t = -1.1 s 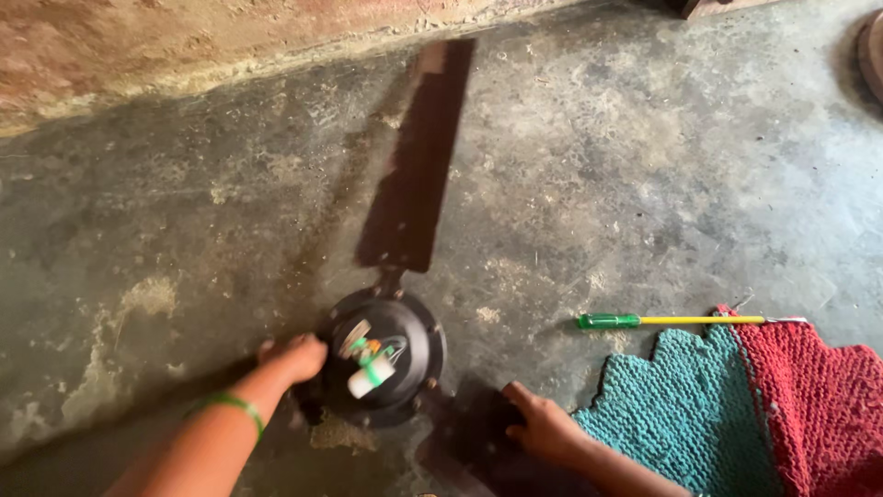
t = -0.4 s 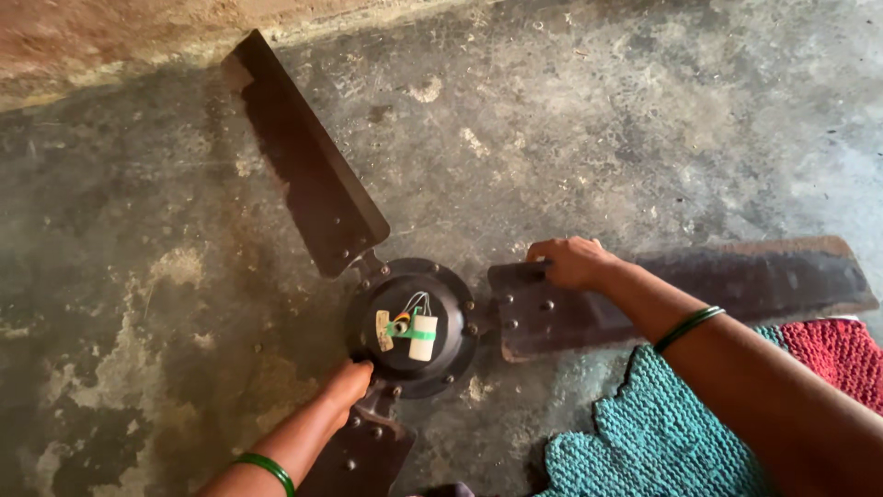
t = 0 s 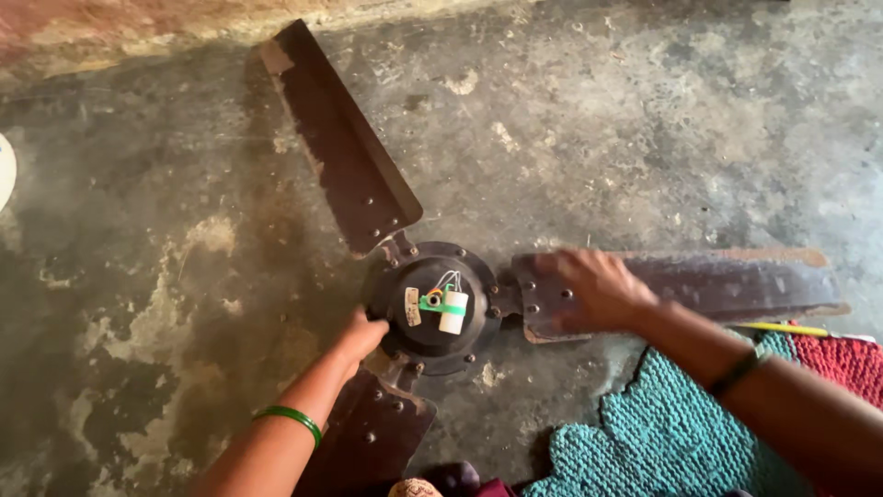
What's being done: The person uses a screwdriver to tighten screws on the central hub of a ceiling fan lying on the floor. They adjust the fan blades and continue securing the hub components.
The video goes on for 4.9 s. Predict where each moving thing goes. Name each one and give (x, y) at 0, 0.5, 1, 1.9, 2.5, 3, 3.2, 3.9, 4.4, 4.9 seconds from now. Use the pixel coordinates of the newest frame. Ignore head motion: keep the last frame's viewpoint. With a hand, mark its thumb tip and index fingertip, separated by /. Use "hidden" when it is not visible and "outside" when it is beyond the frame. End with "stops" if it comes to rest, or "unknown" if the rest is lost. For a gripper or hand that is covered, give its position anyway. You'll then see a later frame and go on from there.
brown three-blade ceiling fan: (433, 306) (429, 322) (374, 264) (350, 214) (360, 214) (349, 227) (345, 226) (370, 225) (367, 210) (367, 210)
green and yellow screwdriver: (773, 327) (773, 327) (773, 327) (773, 327) (773, 327) (773, 327) (773, 327) (555, 333) (528, 321) (513, 325)
left hand: (384, 321)/(379, 309) (369, 306)/(378, 307) (313, 265)/(328, 267) (346, 257)/(308, 228) (369, 293)/(318, 262) (399, 306)/(365, 274) (416, 302)/(389, 274) (389, 291)/(364, 264) (395, 286)/(367, 243) (397, 284)/(367, 238)
right hand: (559, 323)/(547, 254) (571, 330)/(514, 303) (496, 243)/(445, 225) (492, 215)/(444, 193) (496, 258)/(468, 229) (578, 288)/(564, 273) (616, 342)/(610, 313) (611, 327)/(588, 321) (589, 321)/(573, 303) (581, 333)/(571, 300)

